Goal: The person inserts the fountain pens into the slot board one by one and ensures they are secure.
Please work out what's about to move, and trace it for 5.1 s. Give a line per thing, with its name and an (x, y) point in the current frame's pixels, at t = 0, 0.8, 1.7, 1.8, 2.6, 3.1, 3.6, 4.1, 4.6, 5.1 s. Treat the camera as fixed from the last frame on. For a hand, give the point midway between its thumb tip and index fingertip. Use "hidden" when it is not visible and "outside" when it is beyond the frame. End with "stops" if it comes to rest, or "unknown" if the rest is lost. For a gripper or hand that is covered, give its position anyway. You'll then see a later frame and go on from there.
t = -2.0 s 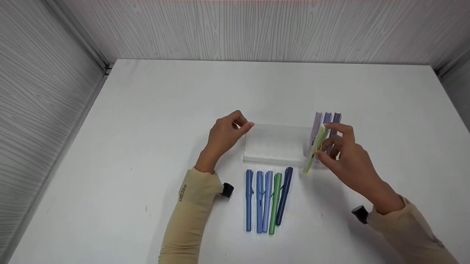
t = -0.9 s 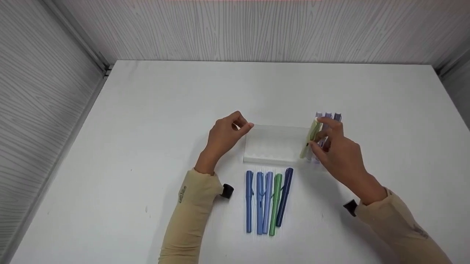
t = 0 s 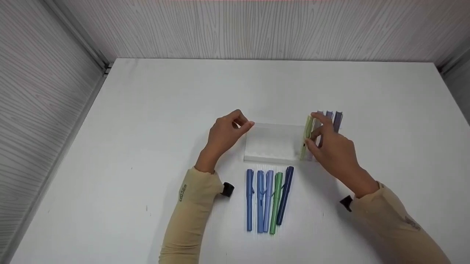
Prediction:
navy fountain pen: (284, 196) (284, 196) (284, 196) (284, 196) (284, 196) (284, 196) (286, 197) (292, 200) (298, 199) (298, 188)
right hand: (306, 124) (308, 122) (298, 153) (296, 157) (288, 174) (285, 175) (282, 175) (281, 177) (287, 175) (290, 166)

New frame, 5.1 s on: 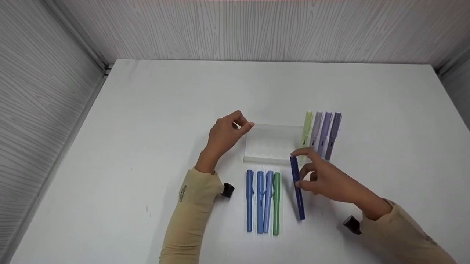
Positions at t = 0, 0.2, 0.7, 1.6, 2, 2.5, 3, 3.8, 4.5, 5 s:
navy fountain pen: (297, 188) (299, 180) (302, 162) (306, 135) (301, 136) (299, 136) stops
right hand: (290, 167) (293, 161) (302, 146) (309, 124) (304, 124) (301, 123) (298, 125) (297, 121) (300, 129) (295, 142)

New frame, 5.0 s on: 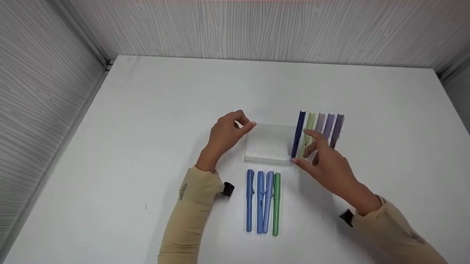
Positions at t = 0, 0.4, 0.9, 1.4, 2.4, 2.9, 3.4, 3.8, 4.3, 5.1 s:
green fountain pen: (276, 204) (276, 204) (276, 204) (276, 204) (277, 203) (281, 202) (283, 202) (285, 200) (288, 186) (293, 164)
right hand: (296, 143) (287, 155) (280, 167) (275, 176) (270, 181) (273, 179) (274, 179) (277, 176) (283, 164) (292, 145)

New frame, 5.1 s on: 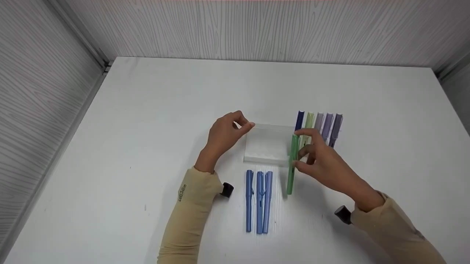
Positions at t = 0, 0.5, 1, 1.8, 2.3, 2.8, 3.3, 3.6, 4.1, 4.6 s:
green fountain pen: (292, 164) (293, 151) (295, 140) (293, 136) (292, 137) (290, 137) (290, 136) stops
right hand: (291, 145) (294, 136) (299, 126) (296, 126) (294, 124) (291, 125) (290, 124) (289, 121) (290, 123) (288, 131)

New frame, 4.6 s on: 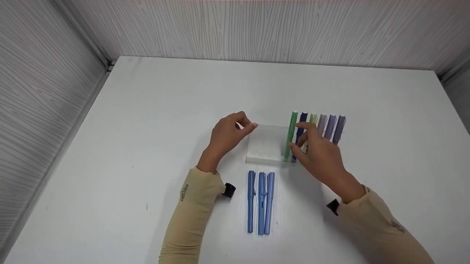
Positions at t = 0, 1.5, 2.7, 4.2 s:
right hand: (290, 132) (271, 170) (266, 180) (265, 178)

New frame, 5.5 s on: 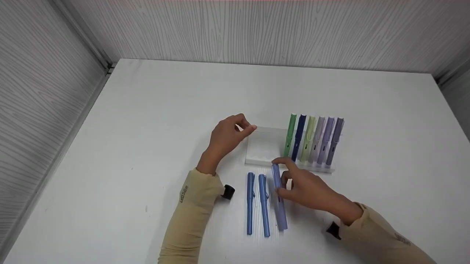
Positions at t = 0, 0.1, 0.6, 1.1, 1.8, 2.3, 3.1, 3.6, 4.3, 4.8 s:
periwinkle blue fountain pen: (280, 197) (280, 196) (283, 190) (284, 181) (287, 162) (287, 153) (285, 142) stops
right hand: (271, 172) (271, 171) (274, 166) (279, 158) (285, 144) (287, 137) (285, 129) (285, 126) (283, 128) (281, 128)

